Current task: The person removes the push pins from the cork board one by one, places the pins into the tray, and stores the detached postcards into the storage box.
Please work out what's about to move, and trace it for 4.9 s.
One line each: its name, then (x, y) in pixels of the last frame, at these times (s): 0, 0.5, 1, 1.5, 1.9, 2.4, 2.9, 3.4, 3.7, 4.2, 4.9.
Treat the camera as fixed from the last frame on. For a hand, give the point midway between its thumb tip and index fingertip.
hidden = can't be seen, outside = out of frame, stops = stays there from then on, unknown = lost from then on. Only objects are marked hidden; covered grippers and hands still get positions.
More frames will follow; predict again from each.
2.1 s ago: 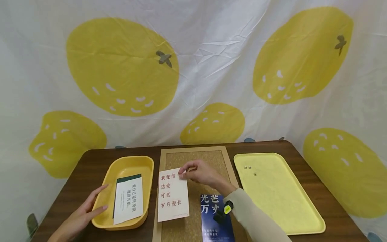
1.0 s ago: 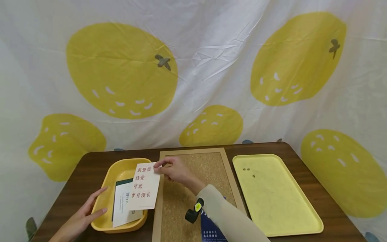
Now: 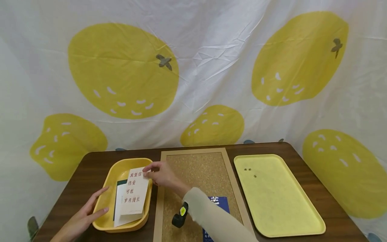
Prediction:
white postcard with red Chinese writing: (135, 191) (132, 193) (132, 196) (131, 197) (131, 198) (130, 198) stops
right hand: (149, 170) (146, 173) (143, 175) (142, 176) (142, 176) (142, 176) (143, 175) (150, 174) (156, 174) (172, 177) (195, 183)

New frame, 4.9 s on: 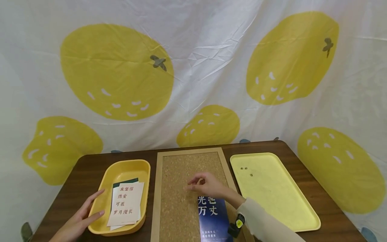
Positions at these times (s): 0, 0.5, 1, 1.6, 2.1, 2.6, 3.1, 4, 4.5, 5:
left hand: (114, 195) (114, 195) (114, 195) (114, 195) (114, 195) (114, 193) (118, 187) (171, 201) (191, 214) (206, 226)
right hand: (192, 183) (208, 189) (211, 194) stops

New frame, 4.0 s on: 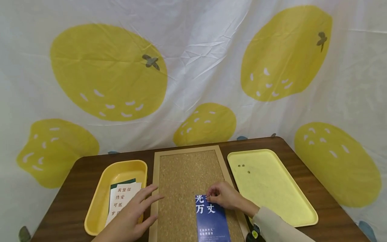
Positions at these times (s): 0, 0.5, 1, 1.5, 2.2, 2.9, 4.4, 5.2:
left hand: (167, 201) (187, 213) (203, 225) (211, 231) unknown

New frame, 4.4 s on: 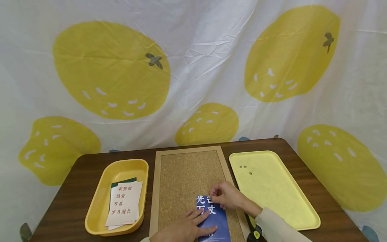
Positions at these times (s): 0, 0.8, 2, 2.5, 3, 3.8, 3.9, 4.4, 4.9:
small metal push pin: (210, 198) (210, 198) (218, 187) (231, 178) (240, 175) (244, 174) stops
right hand: (213, 195) (212, 195) (220, 183) (231, 176) (239, 173) (244, 171) stops

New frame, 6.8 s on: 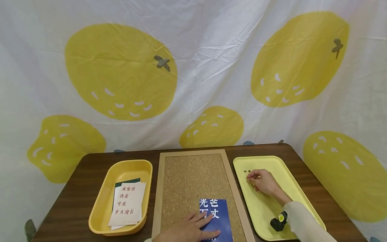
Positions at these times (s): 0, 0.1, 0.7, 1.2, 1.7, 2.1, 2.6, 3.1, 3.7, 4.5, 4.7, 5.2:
right hand: (247, 176) (247, 175) (251, 170) (250, 169) (242, 173) (233, 178) (223, 188) (220, 195) (220, 196) stops

